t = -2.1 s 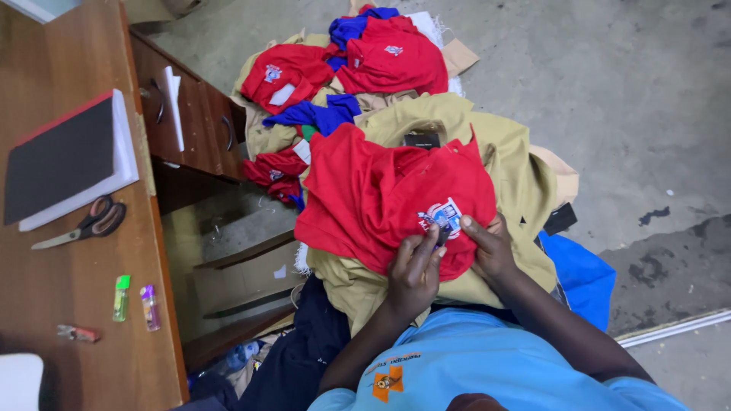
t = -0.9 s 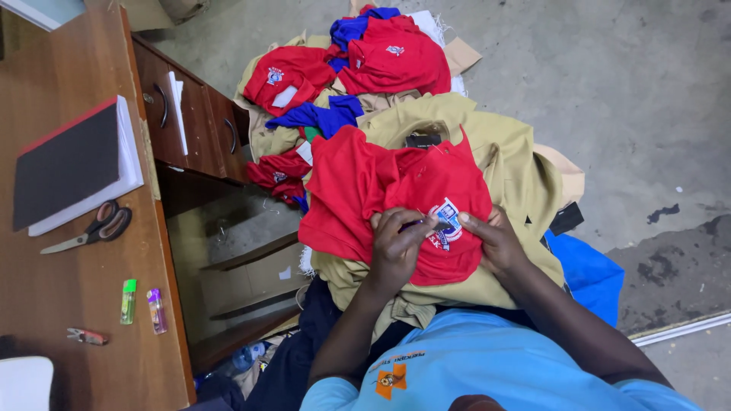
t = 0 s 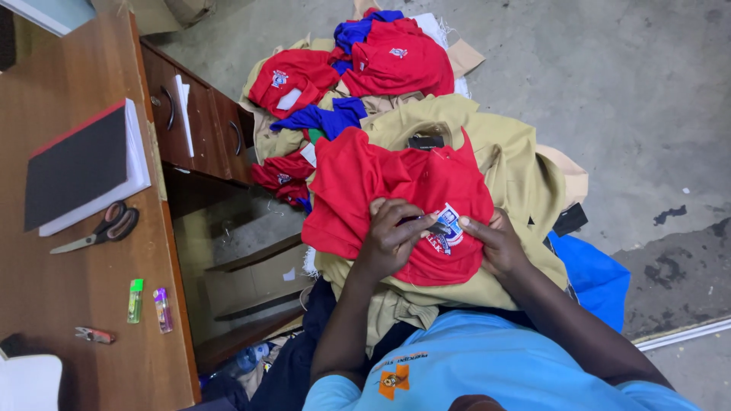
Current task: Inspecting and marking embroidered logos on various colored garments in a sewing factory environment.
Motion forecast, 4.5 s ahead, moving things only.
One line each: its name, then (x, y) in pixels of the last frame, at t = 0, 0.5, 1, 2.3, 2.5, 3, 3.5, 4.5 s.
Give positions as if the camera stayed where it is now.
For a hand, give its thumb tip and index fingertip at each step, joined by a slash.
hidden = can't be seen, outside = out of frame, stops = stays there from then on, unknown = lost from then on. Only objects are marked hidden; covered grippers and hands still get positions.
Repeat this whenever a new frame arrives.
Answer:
purple thread snips: (425, 224) (425, 219) (425, 216) (440, 223) (439, 222) (438, 224) (439, 222) (430, 247)
left hand: (427, 230)/(435, 219) (427, 225)/(433, 219) (429, 224)/(435, 218) (446, 233)/(454, 217) (444, 233)/(452, 217) (446, 235)/(451, 226) (444, 229)/(454, 220) (439, 251)/(438, 234)
right hand: (456, 218)/(454, 216) (456, 218)/(454, 215) (456, 219)/(455, 217) (475, 210)/(467, 200) (475, 212)/(466, 202) (471, 218)/(464, 210) (472, 216)/(464, 214) (453, 221)/(446, 200)

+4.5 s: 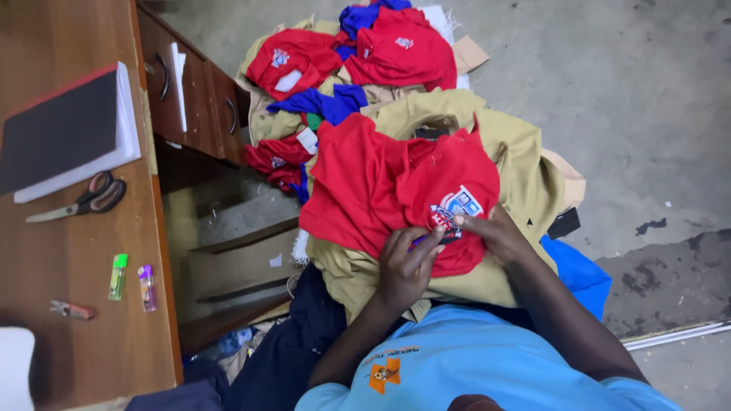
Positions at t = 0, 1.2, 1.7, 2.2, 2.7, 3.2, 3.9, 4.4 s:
purple thread snips: (432, 240) (443, 261) (444, 259) (443, 256) (438, 254) (429, 261) (440, 252) (436, 248)
left hand: (440, 244)/(441, 227) (451, 262)/(444, 245) (448, 260)/(447, 247) (447, 258)/(444, 245) (445, 257)/(438, 239) (435, 256)/(440, 243) (447, 256)/(443, 241) (440, 252)/(434, 239)
right hand: (455, 215)/(449, 194) (463, 211)/(470, 194) stops

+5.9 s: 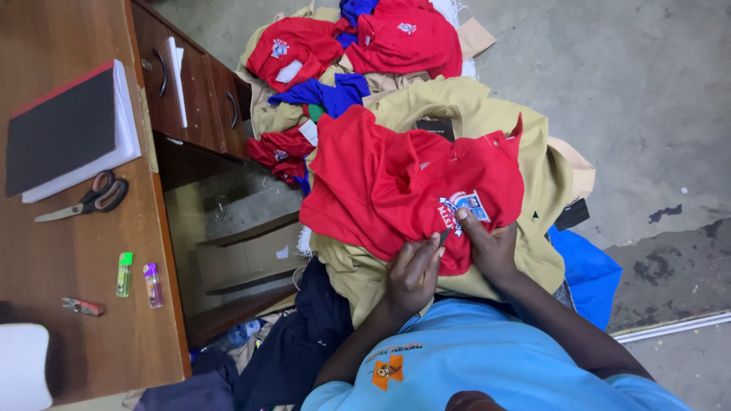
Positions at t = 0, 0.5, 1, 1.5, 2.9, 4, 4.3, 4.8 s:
purple thread snips: (439, 244) (437, 249) (436, 251) (435, 249) (424, 225) (424, 222) stops
left hand: (442, 248)/(439, 236) (443, 252)/(437, 236) (443, 252)/(436, 235) (442, 252)/(436, 235) (432, 232)/(440, 214) stops

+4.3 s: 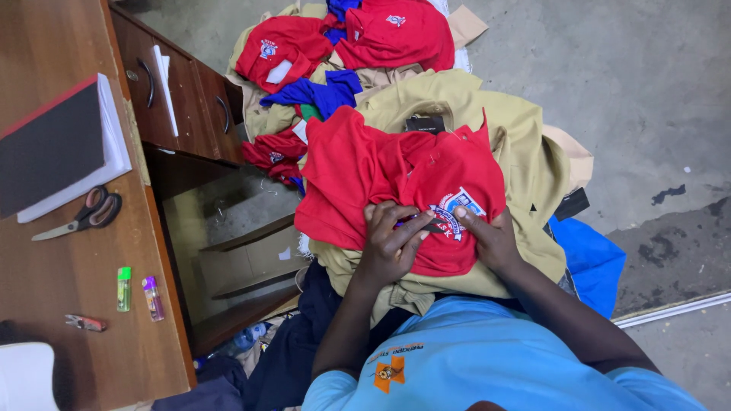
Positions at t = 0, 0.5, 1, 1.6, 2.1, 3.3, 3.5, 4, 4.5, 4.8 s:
purple thread snips: (419, 225) (419, 222) (420, 220) (417, 218) (416, 216) (422, 212) (421, 211) (423, 232) (447, 349) hidden
left hand: (426, 232)/(434, 214) (427, 232)/(434, 213) (427, 227)/(432, 214) (425, 225)/(430, 211) (421, 223)/(430, 214) (429, 220)/(435, 212) (431, 220)/(436, 213) (432, 238)/(428, 216) (462, 363)/(489, 348) (356, 185)/(344, 155)
right hand: (459, 208)/(456, 192) (460, 208)/(458, 188) (460, 210)/(457, 191) (459, 209)/(457, 191) (457, 211)/(454, 192) (459, 211)/(455, 194) (460, 209)/(456, 192) (480, 210)/(480, 186) (509, 206)/(502, 194) (487, 208)/(476, 230)

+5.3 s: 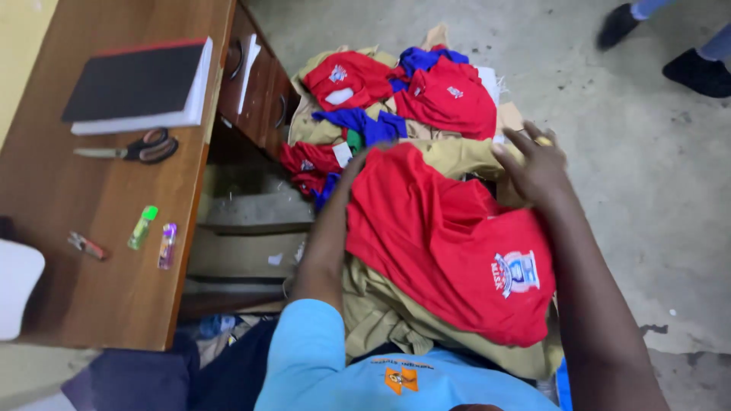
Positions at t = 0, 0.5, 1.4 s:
red polo shirt with embroidered crest: (445, 245) (469, 303) (419, 222)
bundle of khaki garments: (468, 162) (469, 214) (480, 152)
left hand: (395, 133)/(408, 127) (379, 183)/(389, 184) (378, 134)/(381, 131)
right hand: (508, 164)/(506, 145) (492, 205)/(496, 195) (396, 209)/(385, 189)

